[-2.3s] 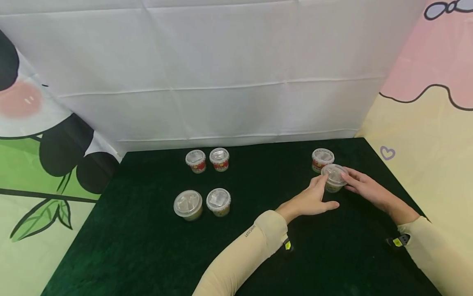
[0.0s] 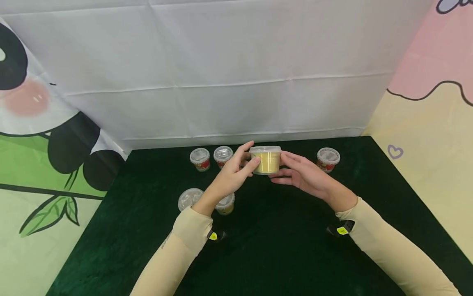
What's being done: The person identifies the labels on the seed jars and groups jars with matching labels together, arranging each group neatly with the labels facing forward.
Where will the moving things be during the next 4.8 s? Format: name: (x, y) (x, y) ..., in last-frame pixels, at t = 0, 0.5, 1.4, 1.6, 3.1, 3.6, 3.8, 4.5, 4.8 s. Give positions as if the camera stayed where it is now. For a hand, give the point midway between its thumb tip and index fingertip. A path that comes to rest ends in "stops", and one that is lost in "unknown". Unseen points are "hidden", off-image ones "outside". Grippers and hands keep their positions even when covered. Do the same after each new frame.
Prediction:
clear seed jar with yellow label: (265, 160) (255, 160) (252, 165) stops
left hand: (249, 150) (239, 150) (234, 156) (235, 156) (236, 158) (235, 158) (235, 158) (238, 160) (235, 157)
right hand: (270, 154) (260, 153) (255, 154) stops

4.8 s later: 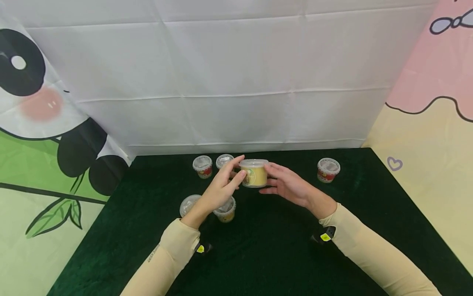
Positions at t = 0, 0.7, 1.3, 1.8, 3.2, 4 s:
clear seed jar with yellow label: (254, 173) (256, 175) (256, 177) (255, 177) (253, 189) (252, 199)
left hand: (237, 164) (241, 166) (238, 164) (238, 164) (242, 186) (240, 196)
right hand: (255, 165) (255, 165) (255, 166) (255, 167) (251, 183) (248, 194)

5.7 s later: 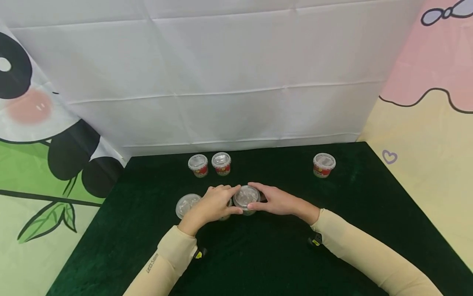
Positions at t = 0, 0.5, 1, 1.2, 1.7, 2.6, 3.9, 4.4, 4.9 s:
small seed jar with red label: (324, 165) (324, 165) (324, 165) (324, 165) (323, 164) (323, 164) (293, 159) (265, 157) (257, 160)
left hand: (236, 197) (236, 197) (275, 182) (297, 176) (308, 165) (314, 166) (281, 155) (250, 155) (240, 159)
right hand: (243, 193) (246, 193) (281, 166) (304, 154) (323, 150) (321, 156) (295, 152) (270, 152) (262, 157)

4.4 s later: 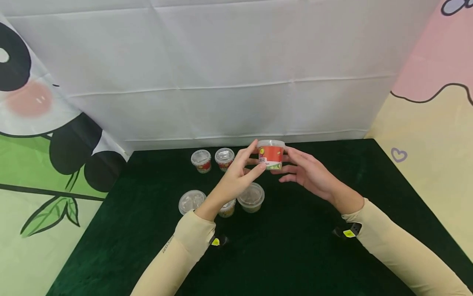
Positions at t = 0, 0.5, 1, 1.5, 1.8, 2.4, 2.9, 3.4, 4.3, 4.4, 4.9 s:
small seed jar with red label: (271, 155) (262, 158) (261, 160) (261, 161) (261, 161) (262, 161) (265, 166) stops
left hand: (254, 152) (244, 156) (244, 158) (244, 159) (244, 159) (245, 159) (250, 162) stops
right hand: (275, 149) (267, 154) (265, 156) stops

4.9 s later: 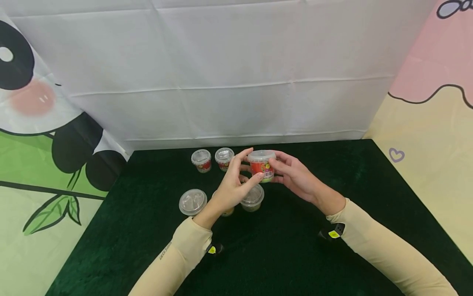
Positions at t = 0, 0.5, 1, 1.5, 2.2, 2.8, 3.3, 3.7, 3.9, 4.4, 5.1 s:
small seed jar with red label: (262, 166) (259, 166) (260, 168) (259, 168) (259, 168) (258, 167) (257, 162) (255, 156) (253, 154) (251, 154) (249, 158)
left hand: (250, 161) (245, 157) (245, 157) (244, 157) (244, 157) (244, 156) (244, 150) (242, 146) (241, 145) (241, 151) (239, 159)
right hand: (262, 155) (261, 155) (259, 157) (259, 156) (259, 156) (259, 155) (257, 151) (255, 145) (252, 144) (248, 145) (246, 151)

